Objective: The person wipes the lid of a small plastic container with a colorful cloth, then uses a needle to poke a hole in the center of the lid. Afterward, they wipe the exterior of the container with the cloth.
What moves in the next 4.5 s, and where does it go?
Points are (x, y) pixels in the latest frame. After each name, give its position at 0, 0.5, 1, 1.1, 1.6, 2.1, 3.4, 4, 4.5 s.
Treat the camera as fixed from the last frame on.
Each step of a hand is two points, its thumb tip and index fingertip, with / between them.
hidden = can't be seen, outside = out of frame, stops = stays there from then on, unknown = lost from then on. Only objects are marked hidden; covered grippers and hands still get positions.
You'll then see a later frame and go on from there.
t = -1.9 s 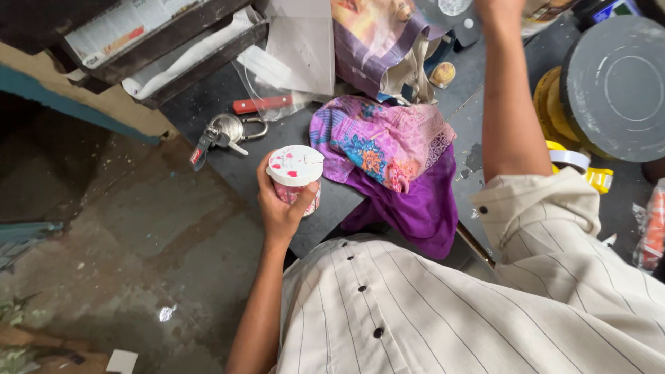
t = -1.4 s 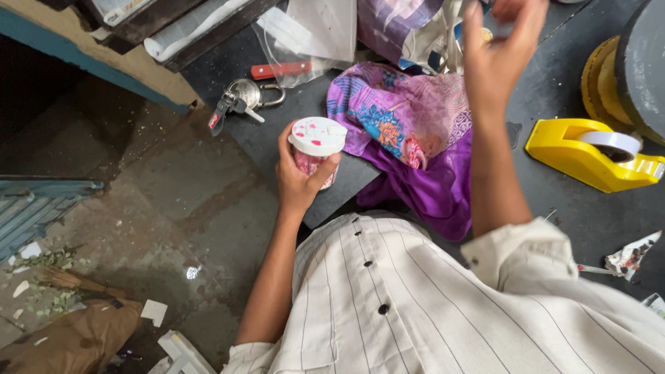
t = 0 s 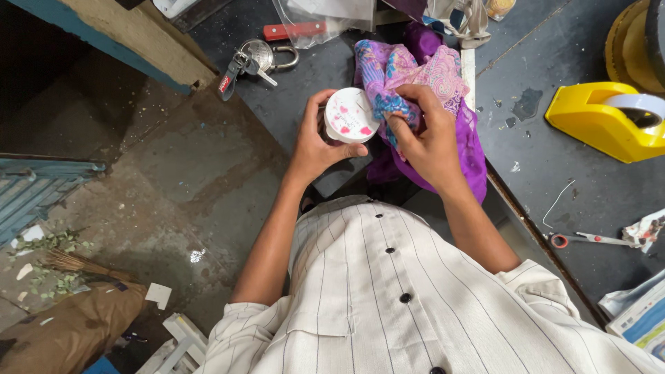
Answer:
small clear plastic container with white heart-printed lid: (350, 117) (345, 135) (346, 135) (348, 135) (320, 135) (315, 137) (318, 133) (320, 132) (324, 131)
pink and purple floral cloth: (418, 104) (399, 104) (392, 108) (391, 108) (376, 115) (346, 120) (345, 115) (343, 107) (342, 108)
left hand: (365, 152)/(337, 93) (369, 165)/(338, 108) (369, 164)/(337, 109) (369, 165)/(337, 110) (346, 154)/(304, 113) (339, 157)/(295, 114) (335, 144)/(294, 112) (341, 143)/(301, 109) (347, 145)/(304, 107)
right hand: (389, 116)/(397, 95) (368, 124)/(366, 101) (372, 117)/(374, 101) (385, 105)/(392, 96) (376, 111)/(379, 100) (331, 163)/(323, 149) (322, 138)/(317, 123) (320, 118)/(327, 92) (323, 95)/(333, 94)

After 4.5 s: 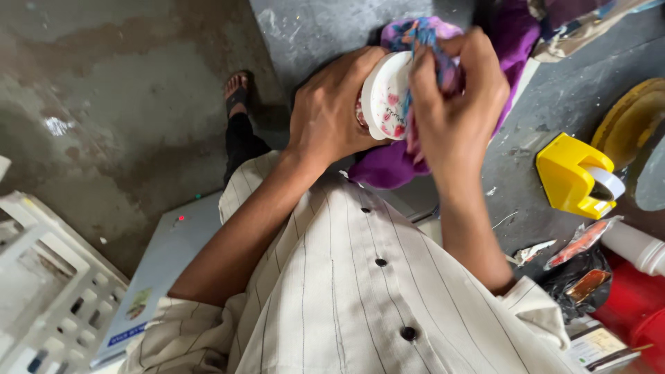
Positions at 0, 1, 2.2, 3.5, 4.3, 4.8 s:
small clear plastic container with white heart-printed lid: (387, 96) (395, 101) hidden (482, 145) (500, 180) (471, 246)
pink and purple floral cloth: (428, 78) (458, 95) (493, 124) (541, 166) (645, 255) (634, 265)
left hand: (402, 124)/(380, 50) (413, 126)/(393, 58) (401, 108)/(392, 59) (497, 180)/(506, 68) (483, 258)/(541, 84) (422, 312)/(516, 181)
right hand: (423, 51)/(438, 58) (431, 64)/(448, 58) (404, 159)/(408, 117) (564, 115)/(535, 72) (611, 241)/outside (584, 278)/(604, 261)

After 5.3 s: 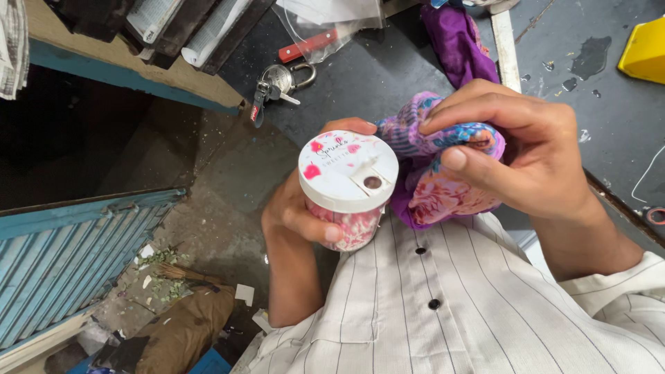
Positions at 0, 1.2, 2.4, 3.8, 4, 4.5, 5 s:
small clear plastic container with white heart-printed lid: (347, 187) (324, 140) (317, 138) (320, 139) (322, 138) (325, 134) (321, 139)
pink and purple floral cloth: (442, 156) (390, 120) (373, 128) (378, 128) (378, 128) (393, 121) (371, 128)
left hand: (332, 236)/(365, 130) (331, 131)/(329, 122) (327, 133)/(318, 127) (330, 139)/(323, 133) stops
right hand: (440, 158)/(432, 130) (410, 88)/(422, 95) (336, 137)/(321, 126) (389, 140)/(363, 136) (385, 126)/(368, 121) (372, 141)/(368, 132) (339, 134)/(330, 126)

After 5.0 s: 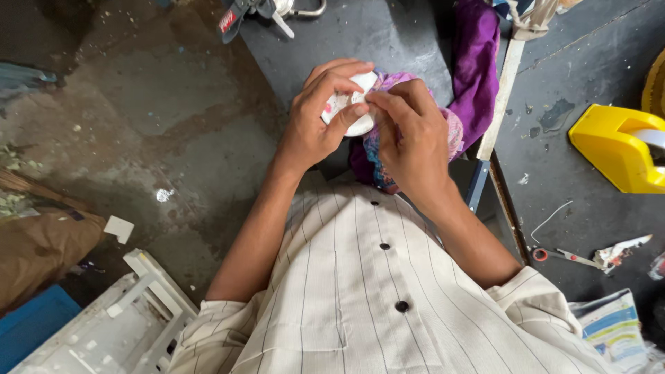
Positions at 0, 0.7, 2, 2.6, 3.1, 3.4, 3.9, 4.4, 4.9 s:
small clear plastic container with white heart-printed lid: (350, 102) (345, 103) (333, 108) (330, 108) (336, 109) (332, 102) (335, 104) (337, 103) (345, 98)
pink and purple floral cloth: (416, 119) (399, 122) (377, 132) (367, 127) (385, 131) (379, 126) (384, 131) (384, 131) (389, 138)
left hand: (369, 107)/(358, 91) (363, 105)/(352, 91) (353, 111)/(346, 97) (353, 108)/(339, 92) (345, 101)/(332, 92) (347, 103)/(337, 92) (345, 100)/(338, 91) (345, 98)/(339, 89) (354, 94)/(346, 84)
right hand: (374, 106)/(371, 94) (377, 111)/(374, 95) (368, 110)/(360, 96) (378, 97)/(360, 63) (396, 117)/(401, 101) (359, 131)/(367, 110) (393, 124)/(398, 113) (401, 110)/(404, 102) (390, 95)/(385, 87)

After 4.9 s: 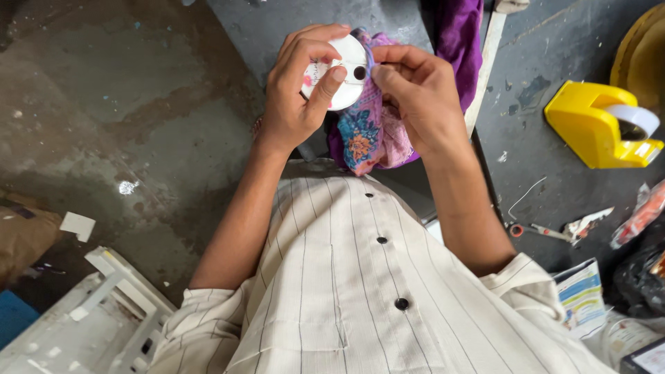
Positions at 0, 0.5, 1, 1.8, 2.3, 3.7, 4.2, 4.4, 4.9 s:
small clear plastic container with white heart-printed lid: (334, 72) (338, 68) (344, 65) (354, 59) (352, 66) (353, 60) (354, 60) (351, 56) (347, 62)
pink and purple floral cloth: (379, 114) (381, 113) (383, 112) (390, 104) (385, 113) (400, 99) (399, 100) (400, 98) (392, 104)
left hand: (344, 66)/(334, 55) (351, 71)/(337, 59) (351, 63)/(337, 51) (359, 49)/(351, 36) (362, 55)/(351, 40) (367, 63)/(352, 51) (362, 57)/(351, 48) stops
right hand: (381, 68)/(374, 59) (376, 71)/(375, 72) (381, 65)/(381, 55) (395, 53)/(393, 39) (389, 60)/(390, 45) (382, 122)/(367, 83) (383, 101)/(373, 72) (380, 110)/(368, 79) (396, 70)/(382, 54)

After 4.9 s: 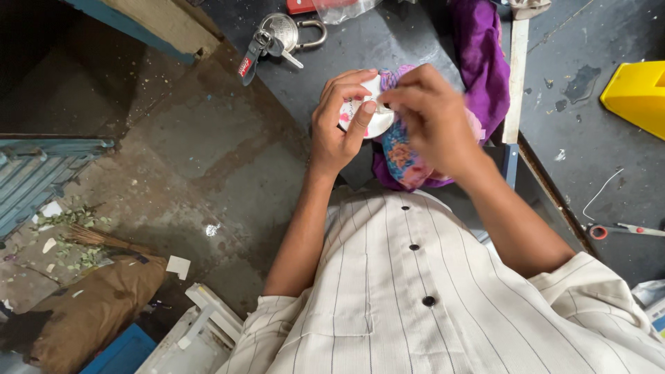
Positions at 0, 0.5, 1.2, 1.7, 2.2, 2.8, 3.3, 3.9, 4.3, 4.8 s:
small clear plastic container with white heart-printed lid: (366, 107) (366, 108) (369, 100) (375, 105) (371, 105) (376, 107) (381, 110) (375, 119) (378, 110) (394, 96)
pink and purple floral cloth: (426, 127) (422, 129) (439, 122) stops
left hand: (374, 101)/(365, 94) (373, 105)/(364, 96) (377, 157)/(352, 63) (396, 135)/(368, 77) (394, 134)/(364, 77) (395, 137)/(368, 78) (397, 140)/(372, 81) (372, 145)/(345, 67) (387, 106)/(387, 95) (382, 75)/(381, 83)
right hand: (413, 102)/(395, 93) (426, 96)/(424, 80) (372, 143)/(396, 80) (367, 143)/(396, 80) (394, 124)/(408, 78) (397, 126)/(390, 73) (408, 124)/(363, 60) (446, 71)/(439, 73) (482, 67)/(474, 64) (480, 76)/(473, 64)

